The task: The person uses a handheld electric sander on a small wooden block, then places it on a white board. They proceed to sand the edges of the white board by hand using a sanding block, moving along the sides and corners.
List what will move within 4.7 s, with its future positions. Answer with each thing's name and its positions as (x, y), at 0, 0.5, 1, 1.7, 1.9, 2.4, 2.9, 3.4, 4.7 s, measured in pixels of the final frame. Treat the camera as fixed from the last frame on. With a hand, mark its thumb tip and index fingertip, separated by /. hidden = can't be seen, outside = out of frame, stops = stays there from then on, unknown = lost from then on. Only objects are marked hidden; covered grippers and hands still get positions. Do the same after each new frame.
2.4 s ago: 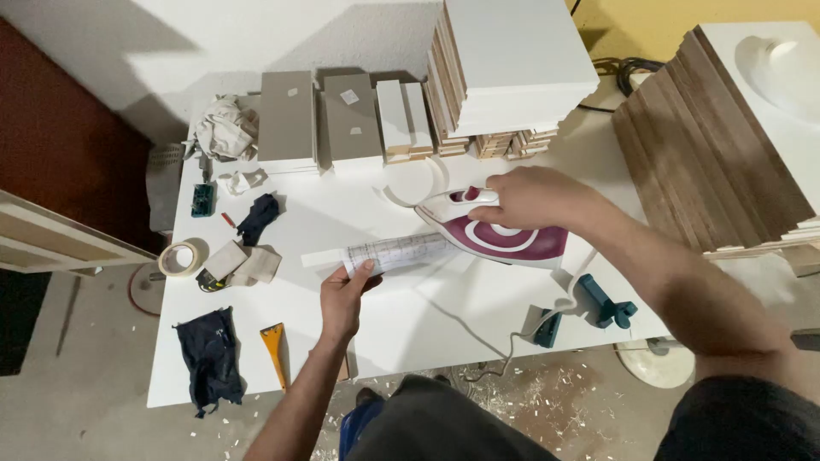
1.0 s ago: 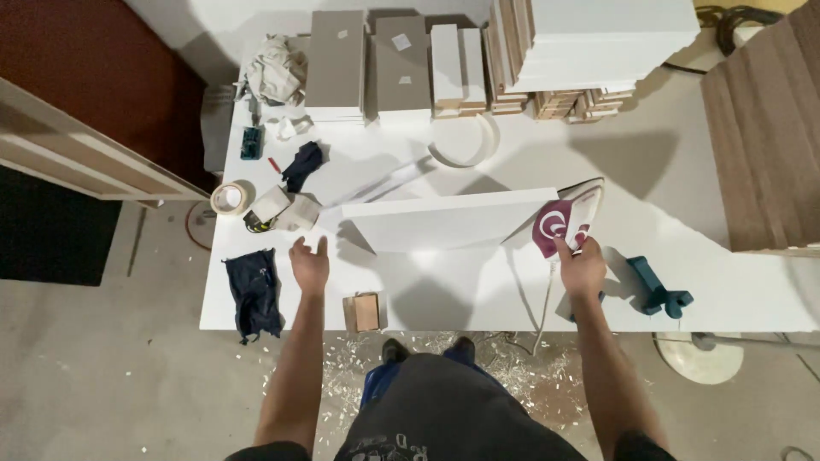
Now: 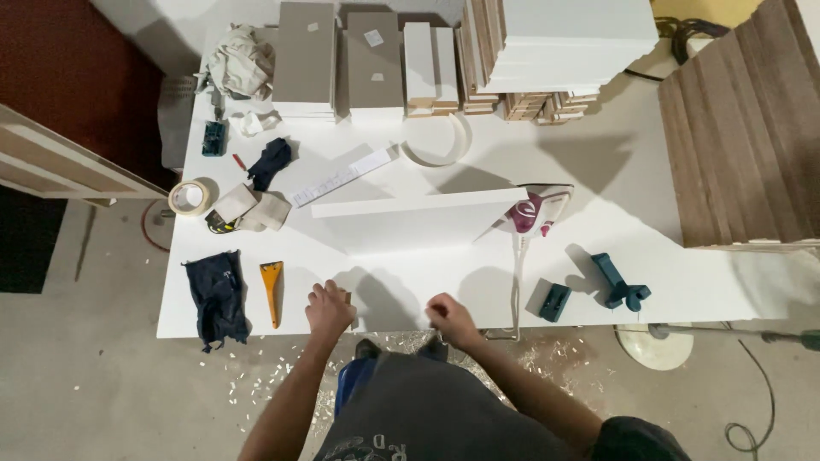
white board with corner holes: (416, 220) (416, 220) (412, 222) (414, 222) (437, 225) (458, 222) (414, 223) (410, 223) (425, 236)
small wooden block: (346, 311) (397, 296) (529, 195) (390, 199) (319, 202) (301, 221) (485, 199) (523, 194) (347, 208)
left hand: (346, 307)/(332, 292) (404, 305)/(391, 298) (363, 236)/(347, 198) (374, 227)/(363, 215) (376, 232)/(363, 220) (375, 226)/(369, 215) (370, 225)/(357, 214) (366, 229)/(353, 217) (373, 238)/(362, 223)
right hand: (422, 313)/(426, 307) (387, 321)/(396, 278) (528, 214)/(524, 176) (407, 223)/(418, 198) (353, 230)/(369, 201) (345, 235)/(343, 198) (486, 219)/(493, 186) (514, 218)/(518, 187) (379, 229)/(388, 208)

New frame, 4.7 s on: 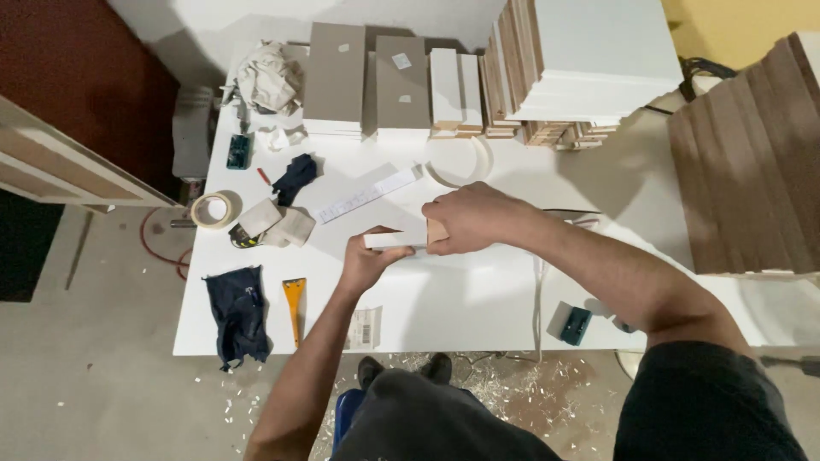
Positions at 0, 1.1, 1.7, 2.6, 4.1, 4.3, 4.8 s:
small wooden block: (436, 230) (547, 223) (409, 233) (511, 224) (492, 299) stops
teal end trimmer with knob: (624, 325) (624, 325) (624, 325) (624, 325) (637, 307) (639, 302) (613, 259)
left hand: (414, 254)/(403, 240) (408, 251)/(392, 235) (409, 248)/(399, 234) (408, 251)/(396, 236) (398, 249)/(380, 235) (400, 244)/(383, 229) (403, 248)/(388, 230)
right hand: (432, 248)/(437, 227) (555, 242)/(551, 216) (410, 254)/(408, 224) (514, 245)/(515, 217) (624, 285)/(609, 288) (634, 281)/(618, 287) (568, 271)/(582, 265)

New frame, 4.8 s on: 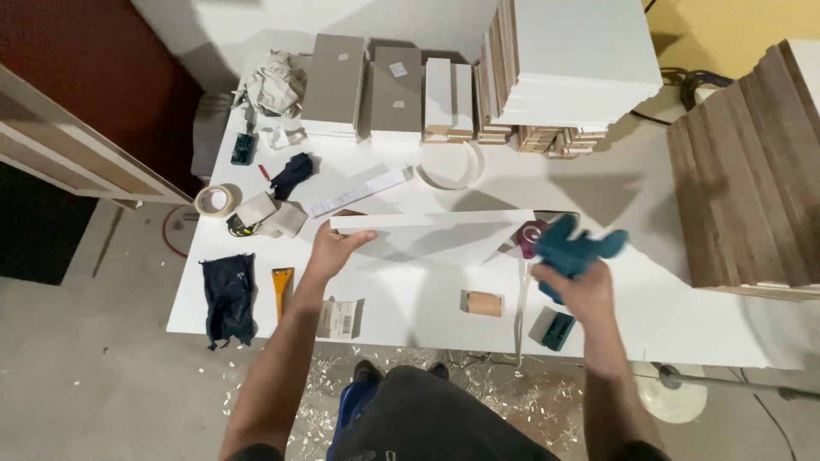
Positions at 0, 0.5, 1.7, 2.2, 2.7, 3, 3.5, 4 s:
teal end trimmer with knob: (573, 252) (348, 252) (344, 226) (341, 226) (297, 263) (233, 259) (423, 169) (502, 179)
left hand: (379, 239)/(367, 222) (357, 237)/(349, 223) (348, 244)/(348, 234) (335, 201)/(336, 221) (284, 278)/(283, 249) (236, 233)/(248, 208) (442, 145)/(439, 144) (526, 160)/(515, 166)
right hand: (537, 268)/(552, 262) (367, 266)/(367, 243) (368, 247)/(374, 218) (364, 248)/(372, 222) (352, 277)/(360, 221) (388, 240)/(386, 220) (496, 235)/(509, 215) (488, 227)/(501, 217)

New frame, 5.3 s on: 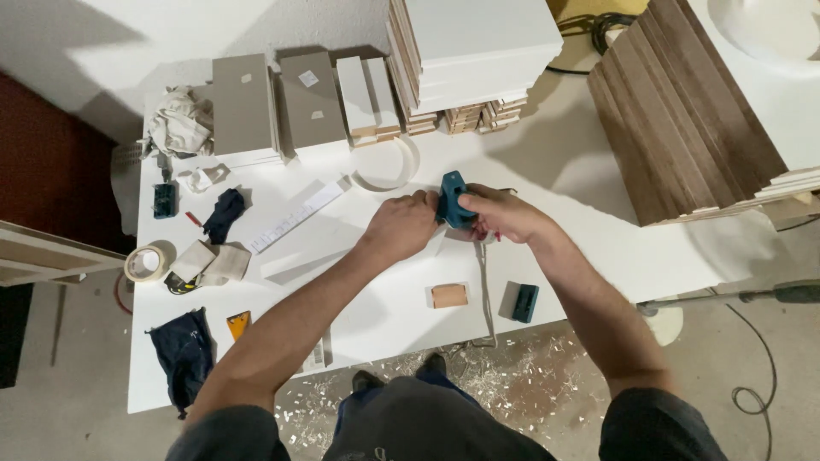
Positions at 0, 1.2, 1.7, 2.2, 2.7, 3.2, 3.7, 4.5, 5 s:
white board with corner holes: (348, 246) (349, 247) (365, 250) (363, 251) (363, 251) (363, 252) (377, 335) (365, 300) (374, 303)
teal end trimmer with knob: (454, 202) (581, 273) (570, 269) stops
small dark teal edge trimmer: (524, 302) (524, 302) (524, 302) (524, 302) (524, 302) (524, 302) (524, 302) (524, 302) (496, 319)
piece of sandpaper: (316, 352) (316, 352) (316, 352) (316, 352) (240, 319) (239, 312) stops
left hand: (433, 220)/(427, 209) (423, 230)/(424, 190) (294, 273)/(281, 239) (290, 289)/(277, 271) (279, 335)/(267, 316) (310, 301)/(305, 267) (317, 367)/(340, 360) (376, 359)/(393, 322) (377, 358)/(394, 320)
right hand: (459, 199)/(455, 195) (595, 270)/(594, 280) (583, 254)/(591, 252) (445, 303)/(438, 292) (335, 396)/(325, 385) (312, 371)/(315, 367) (449, 378)/(424, 362) (469, 360)/(460, 369) (484, 314)/(512, 304)

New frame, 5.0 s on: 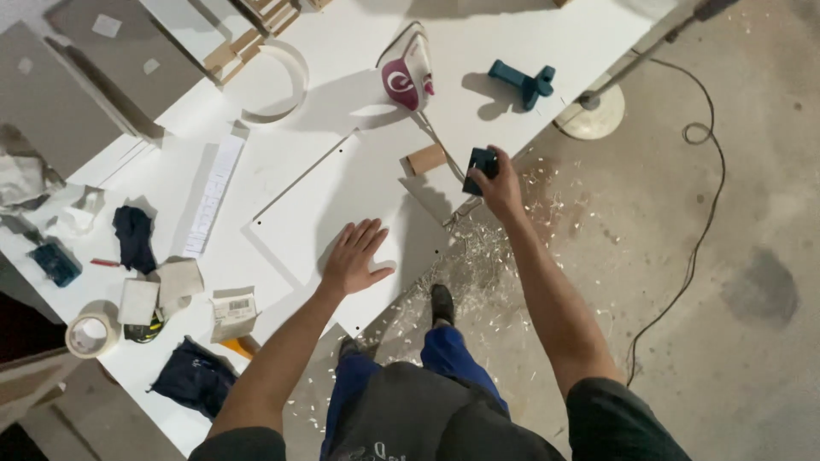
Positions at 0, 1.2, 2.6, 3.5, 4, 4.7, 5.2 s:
small wooden block: (425, 159) (425, 159) (425, 159) (374, 319) (292, 379) (359, 393) (345, 399)
small dark teal edge trimmer: (480, 170) (358, 347) (485, 147) stops
piece of sandpaper: (234, 311) (234, 311) (234, 311) (259, 308) (274, 306) (354, 363) (362, 375)
left hand: (392, 272)/(387, 231) (395, 275)/(386, 237) (399, 277)/(396, 242) (261, 277)/(267, 262) (265, 326)/(263, 327) (325, 410)/(334, 396) (339, 398)/(354, 370)
right hand: (467, 173)/(488, 148) (359, 337)/(374, 327) (486, 146)/(491, 134) (376, 329)/(380, 309) (298, 390)/(298, 359) (353, 396)/(368, 355) (346, 396)/(340, 382)

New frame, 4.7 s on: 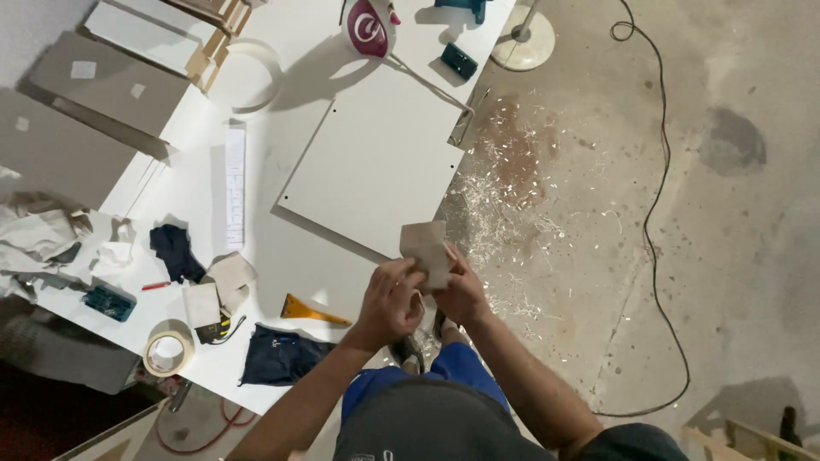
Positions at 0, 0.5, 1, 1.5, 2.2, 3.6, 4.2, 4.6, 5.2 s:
small wooden block: (442, 265) (434, 264) (449, 243) (462, 227) (423, 257) (450, 190) (435, 227) (464, 148) hidden
piece of sandpaper: (425, 254) (437, 257) (433, 264) (458, 227) (422, 257) (448, 190) (433, 228) (464, 147) (362, 270)
left hand: (418, 292)/(422, 275) (427, 276)/(429, 253) (437, 271)/(442, 258) (430, 211)/(409, 186) (417, 190)/(406, 163) stops
right hand: (436, 280)/(433, 244) (430, 280)/(422, 260) (433, 316)/(417, 246) (448, 243)/(451, 217) (412, 267)/(419, 253) (437, 196)/(446, 182) (422, 233)/(429, 219) (454, 158)/(463, 144) (335, 288)/(332, 284)

